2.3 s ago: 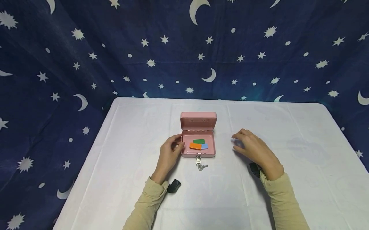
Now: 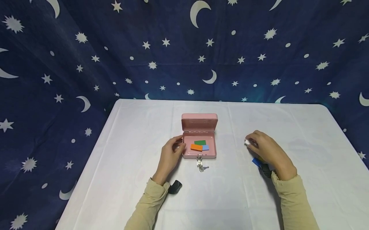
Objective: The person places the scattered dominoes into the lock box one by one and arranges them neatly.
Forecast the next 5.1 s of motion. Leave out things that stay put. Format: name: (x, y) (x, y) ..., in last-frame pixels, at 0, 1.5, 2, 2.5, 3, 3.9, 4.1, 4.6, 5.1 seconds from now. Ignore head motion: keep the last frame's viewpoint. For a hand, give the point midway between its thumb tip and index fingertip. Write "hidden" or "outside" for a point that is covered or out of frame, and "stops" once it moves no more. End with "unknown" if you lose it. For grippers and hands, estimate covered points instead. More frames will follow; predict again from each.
white domino: (248, 142) (229, 138) (221, 137) (213, 137) (207, 139) (202, 140) (202, 140) hidden hidden
right hand: (250, 144) (230, 138) (221, 139) (212, 139) (206, 140) (202, 140) stops

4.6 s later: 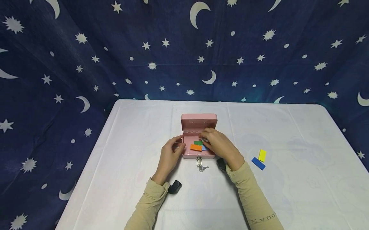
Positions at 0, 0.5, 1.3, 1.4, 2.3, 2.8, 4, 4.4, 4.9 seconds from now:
right hand: (202, 141) (203, 141) (207, 142) (207, 142) (219, 143) (227, 144) (243, 152) (248, 153) (254, 154)

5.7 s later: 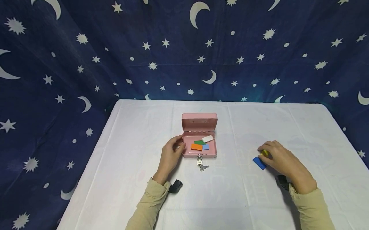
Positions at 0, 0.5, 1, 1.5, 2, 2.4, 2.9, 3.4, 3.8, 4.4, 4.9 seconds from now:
yellow domino: (265, 153) (264, 155) (264, 156) (264, 156) (261, 153) (256, 150) (246, 148) (237, 145) (228, 143) (219, 141) (214, 143)
right hand: (261, 155) (264, 157) (266, 159) (266, 159) (264, 156) (259, 153) (249, 150) (241, 147) (232, 146) (222, 143) (215, 145)

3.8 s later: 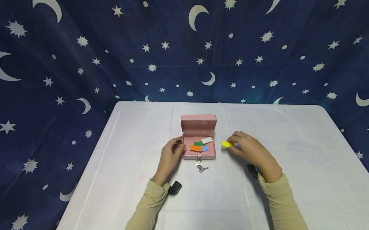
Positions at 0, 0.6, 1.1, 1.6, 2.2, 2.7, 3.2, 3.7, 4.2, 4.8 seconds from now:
yellow domino: (227, 144) (218, 143) (213, 144) (208, 145) (205, 146) (205, 146) (207, 146) stops
right hand: (231, 147) (221, 144) (214, 147) (211, 147) (207, 148) (207, 147) (206, 148) (208, 147) (215, 147) (228, 150)

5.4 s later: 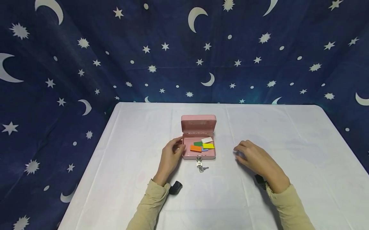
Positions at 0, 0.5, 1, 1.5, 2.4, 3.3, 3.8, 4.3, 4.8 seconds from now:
dark blue domino: (258, 164) (258, 164) (258, 164) (257, 160) (250, 156) (231, 148) (223, 146) (216, 145) (210, 144)
right hand: (238, 155) (247, 156) (253, 159) (255, 161) (248, 159) (231, 150) (222, 148) (215, 147) (207, 146)

